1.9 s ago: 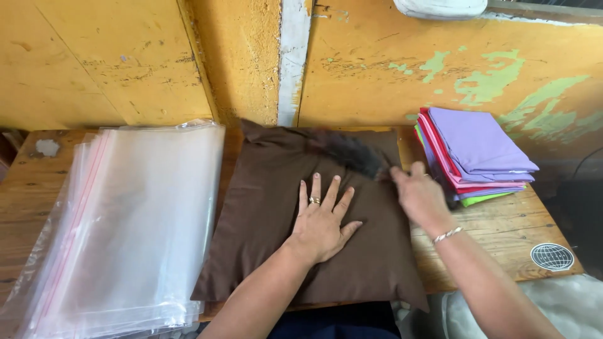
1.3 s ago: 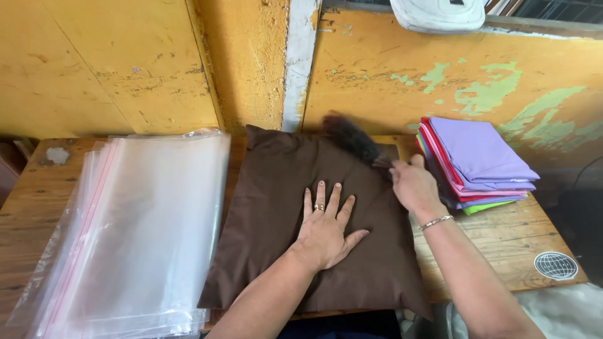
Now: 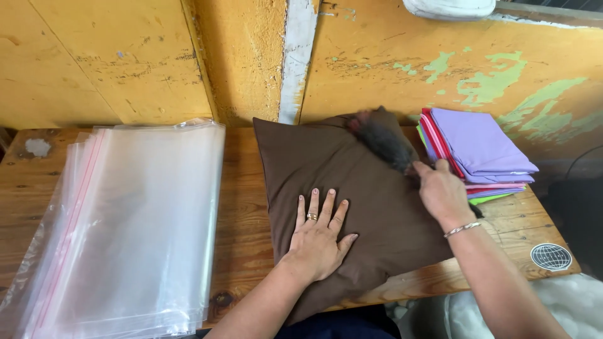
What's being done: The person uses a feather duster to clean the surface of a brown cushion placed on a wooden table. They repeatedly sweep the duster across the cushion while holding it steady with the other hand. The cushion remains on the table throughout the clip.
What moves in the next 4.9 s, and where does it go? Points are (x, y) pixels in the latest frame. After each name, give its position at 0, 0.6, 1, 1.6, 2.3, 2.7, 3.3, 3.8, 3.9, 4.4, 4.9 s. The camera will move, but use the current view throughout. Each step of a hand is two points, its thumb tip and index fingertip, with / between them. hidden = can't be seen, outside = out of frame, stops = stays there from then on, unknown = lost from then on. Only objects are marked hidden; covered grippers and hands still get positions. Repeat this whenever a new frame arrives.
brown cushion: (349, 205) (336, 196) (342, 206) (345, 208) (351, 202) (352, 203) (317, 210) (336, 218) (344, 220) (337, 218) (331, 214)
dark feather duster: (393, 151) (415, 147) (317, 191) (320, 175) (375, 154) (398, 156) (372, 175) (355, 161) (390, 147) (370, 148) (387, 167)
left hand: (356, 234)/(345, 201) (340, 231)/(324, 201) (324, 241)/(322, 230) (336, 227)/(322, 199) (350, 228)/(321, 188) (361, 278)/(357, 224) (334, 202)/(313, 170) (346, 276)/(341, 213) (347, 276)/(342, 213) (330, 243)/(332, 214) (318, 227)/(326, 196)
right hand: (429, 178)/(414, 162) (441, 178)/(430, 165) (365, 212)/(344, 190) (366, 197)/(352, 188) (409, 190)/(398, 173) (408, 189)/(420, 173) (399, 223)/(400, 204) (396, 187)/(383, 172) (416, 178)/(411, 163) (405, 183)/(393, 162) (407, 216)/(404, 190)

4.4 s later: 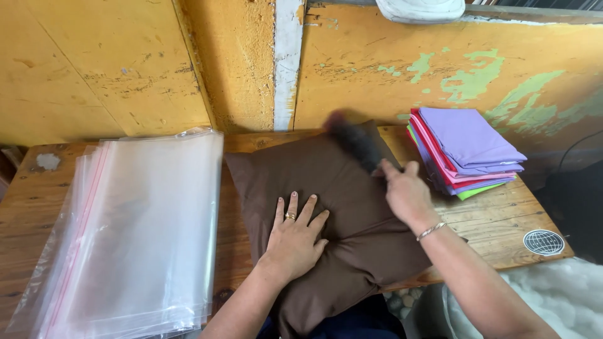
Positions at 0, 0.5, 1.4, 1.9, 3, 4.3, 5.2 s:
brown cushion: (332, 217) (326, 213) (310, 216) (320, 203) (320, 203) (321, 204) (315, 201)
dark feather duster: (361, 149) (376, 165) (365, 136) (365, 205) (339, 168) (347, 139) (308, 200)
left hand: (326, 240)/(327, 213) (314, 226)/(320, 196) (344, 232)/(312, 190) (291, 209)/(288, 173) (329, 216)/(309, 186) (329, 217)/(310, 186) (323, 224)/(302, 213)
right hand: (395, 181)/(383, 162) (398, 211)/(395, 187) (385, 174)/(390, 157) (392, 245)/(399, 244) (378, 190)/(365, 177) (379, 164)/(369, 152) (357, 241)/(340, 214)

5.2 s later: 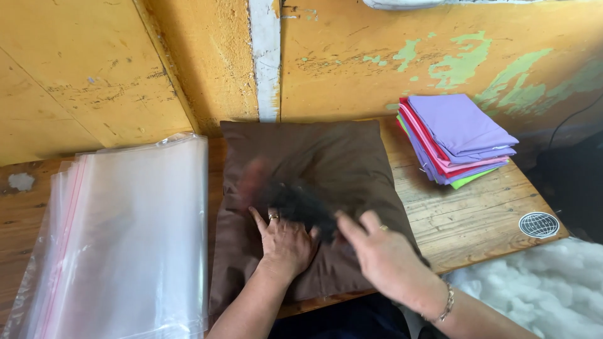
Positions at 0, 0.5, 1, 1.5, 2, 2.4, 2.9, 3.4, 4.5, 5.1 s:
brown cushion: (309, 205) (310, 210) (313, 208) (301, 207) (296, 198) (295, 198) (292, 199) (297, 199) stops
dark feather duster: (301, 207) (366, 151) (355, 140) (355, 212) (340, 160) (338, 158) (316, 179) (336, 151) (319, 161) (313, 147)
left hand: (319, 229)/(297, 218) (331, 224)/(302, 189) (352, 241)/(314, 211) (277, 215)/(273, 180) (331, 224)/(309, 193) (331, 223)/(307, 192) (333, 225)/(309, 195) (332, 228)/(310, 197) stops
right hand: (355, 246)/(335, 219) (393, 190)/(391, 171) (369, 173)/(380, 151) (398, 237)/(401, 237) (366, 186)/(369, 183) (364, 190)/(364, 179) (356, 206)/(355, 187) (370, 174)/(370, 161) (357, 180)/(349, 165) (349, 176)/(341, 152)

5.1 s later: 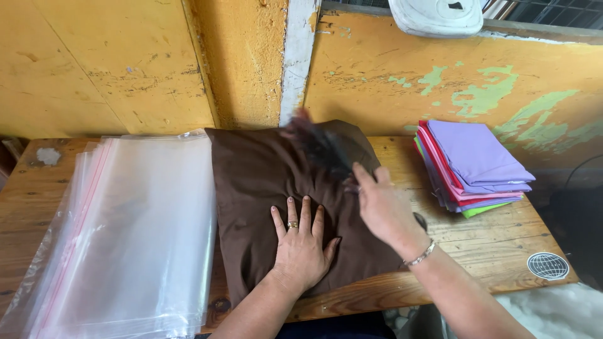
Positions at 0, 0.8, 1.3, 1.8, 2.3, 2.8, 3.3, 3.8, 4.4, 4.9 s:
brown cushion: (306, 207) (307, 211) (308, 234) (309, 233) (307, 230) (320, 219) (342, 218) (329, 221) (316, 227) (321, 214)
dark feather duster: (328, 155) (354, 163) (303, 255) (291, 221) (291, 201) (366, 168) (304, 249) (336, 169) (339, 163) (388, 163)
left hand: (338, 239)/(319, 206) (340, 240)/(321, 205) (347, 261)/(331, 215) (348, 256)/(334, 216) (353, 256)/(332, 230) (328, 256)/(314, 230) (333, 238)/(320, 205) (325, 252)/(300, 222) (320, 228)/(294, 197) (312, 229)/(295, 198)
right hand: (360, 188)/(355, 164) (372, 196)/(379, 193) (361, 264)/(341, 248) (343, 241)/(331, 229) (336, 218)/(327, 211) (394, 196)/(399, 198) (355, 270)/(341, 251) (375, 203)/(363, 183) (377, 198)/(366, 182) (396, 189)/(406, 188)

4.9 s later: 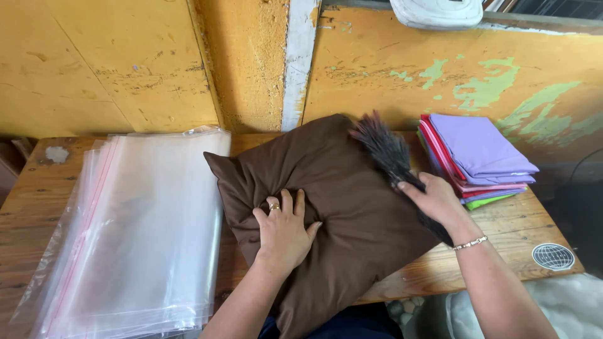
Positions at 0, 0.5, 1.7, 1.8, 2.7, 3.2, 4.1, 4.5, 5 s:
brown cushion: (325, 209) (338, 223) (345, 219) (342, 220) (344, 215) stops
dark feather duster: (391, 158) (311, 124) (394, 164) (385, 158) (336, 184) stops
left hand: (316, 224)/(299, 194) (368, 260)/(352, 229) (348, 257)/(314, 237) (345, 243)/(322, 245) (336, 223)/(319, 199) stops
right hand: (400, 184)/(410, 183) (358, 157)/(349, 142) (422, 194)/(417, 177) (407, 193)/(406, 170) (368, 212)/(364, 192) stops

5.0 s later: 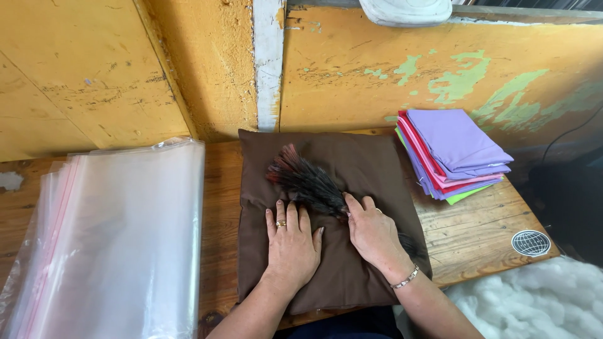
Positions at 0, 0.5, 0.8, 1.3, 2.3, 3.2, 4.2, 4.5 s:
brown cushion: (327, 218) (328, 219) (315, 220) (311, 219) (303, 251) (303, 242) (331, 200) (323, 205)
dark feather duster: (317, 188) (306, 196) (370, 164) (334, 177) (307, 156) (353, 163) (309, 198) (363, 151)
left hand: (322, 229)/(302, 206) (320, 230)/(298, 214) (313, 242)/(281, 216) (314, 241)/(297, 211) (321, 231)/(320, 222) (312, 230)/(289, 202) (317, 225)/(295, 203) (328, 240)/(313, 206)
right hand: (351, 215)/(347, 194) (349, 231)/(335, 206) (410, 201)/(395, 177) (378, 207)/(360, 183) (338, 187)/(344, 158) (389, 201)/(374, 175) (348, 229)/(335, 214) (391, 195)/(380, 172)

